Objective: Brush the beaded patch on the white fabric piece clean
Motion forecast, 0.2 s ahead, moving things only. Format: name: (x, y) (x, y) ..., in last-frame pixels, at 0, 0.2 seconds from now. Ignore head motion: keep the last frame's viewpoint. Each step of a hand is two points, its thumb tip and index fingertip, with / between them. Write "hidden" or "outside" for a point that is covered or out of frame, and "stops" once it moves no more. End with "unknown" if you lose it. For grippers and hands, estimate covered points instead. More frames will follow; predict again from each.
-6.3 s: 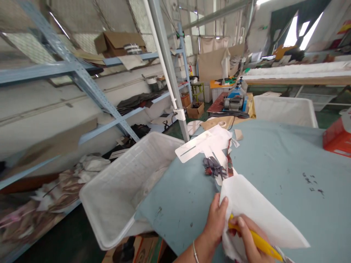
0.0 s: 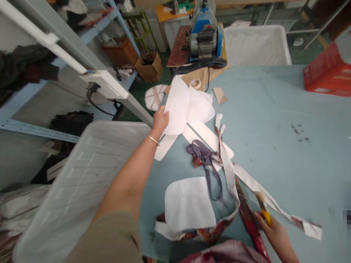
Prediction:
yellow-handled paintbrush: (264, 210) (256, 227)
larger rounded white fabric piece: (177, 106) (176, 134)
red-handled flat tool: (250, 221) (248, 209)
left hand: (169, 115)/(169, 113) (167, 149)/(165, 142)
right hand: (255, 222)/(256, 222) (252, 235)/(257, 230)

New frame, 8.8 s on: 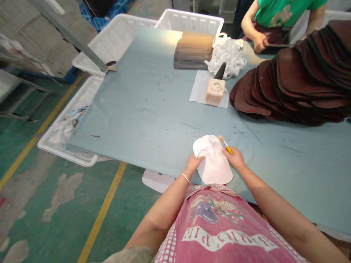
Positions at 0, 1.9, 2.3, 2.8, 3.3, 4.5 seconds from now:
yellow-handled paintbrush: (227, 146) (209, 136) (214, 133) (222, 141) (220, 138) (284, 185)
larger rounded white fabric piece: (212, 160) (210, 160) (210, 158) (210, 158) (210, 157) (241, 167)
left hand: (204, 156)/(200, 154) (206, 155)/(204, 146) (205, 155)/(203, 146) (201, 149)/(198, 141) (205, 131)/(204, 137) (243, 141)/(242, 154)
right hand: (222, 150)/(226, 154) (200, 135)/(206, 140) (206, 129)/(213, 136) (214, 141)/(218, 142) (213, 141)/(218, 145) (271, 171)/(273, 184)

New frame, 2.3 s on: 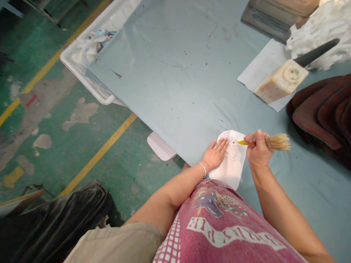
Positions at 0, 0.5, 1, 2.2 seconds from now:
yellow-handled paintbrush: (263, 142) (255, 151) (257, 147) (327, 255)
larger rounded white fabric piece: (229, 160) (230, 161) (232, 161) (279, 202)
left hand: (225, 154)/(228, 144) (225, 147)/(226, 136) (242, 129)/(235, 135) (309, 178)/(286, 186)
right hand: (257, 133)/(257, 145) (246, 146)/(249, 149) (247, 146)/(248, 153) (318, 230)/(308, 241)

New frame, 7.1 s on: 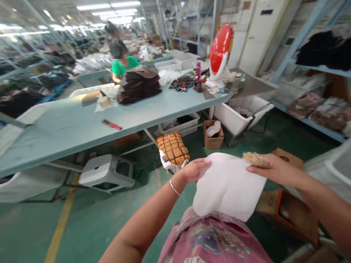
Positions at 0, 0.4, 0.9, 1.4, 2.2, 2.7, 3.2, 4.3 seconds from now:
yellow-handled paintbrush: (261, 161) (171, 146) (128, 125) (104, 133) (91, 111) (95, 114) (96, 114) (92, 105)
smaller white fabric piece: (229, 186) (155, 175) (110, 140) (83, 139) (90, 122) (99, 120) (100, 121) (94, 119)
larger rounded white fabric piece: (262, 164) (180, 152) (108, 142) hidden hidden (97, 119) stops
right hand: (248, 171)/(244, 170) (165, 155)/(169, 155) (119, 129)/(126, 130) (96, 135)/(103, 137) (87, 116)/(93, 117) (94, 117)/(97, 117) (93, 118)/(98, 119) (88, 107)/(93, 109)

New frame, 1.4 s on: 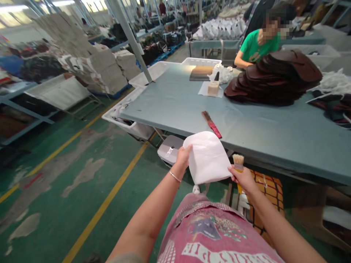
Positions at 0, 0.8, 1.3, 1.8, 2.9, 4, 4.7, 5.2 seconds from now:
yellow-handled paintbrush: (239, 172) (215, 104) (207, 102) (207, 102) (212, 92) (202, 95) (210, 104) (208, 98)
smaller white fabric piece: (208, 157) (209, 120) (209, 113) (209, 114) (207, 110) hidden (203, 108) (200, 104)
left hand: (194, 145)/(193, 145) (200, 113)/(201, 114) (200, 109)/(198, 110) (200, 109)/(201, 113) (199, 106)/(195, 106) unknown
right hand: (228, 169)/(230, 171) (209, 110)/(212, 112) (205, 106)/(207, 107) (204, 106)/(206, 108) (208, 93)/(210, 96) (197, 94)/(202, 97) (209, 105)/(212, 108) (208, 94)/(208, 96)

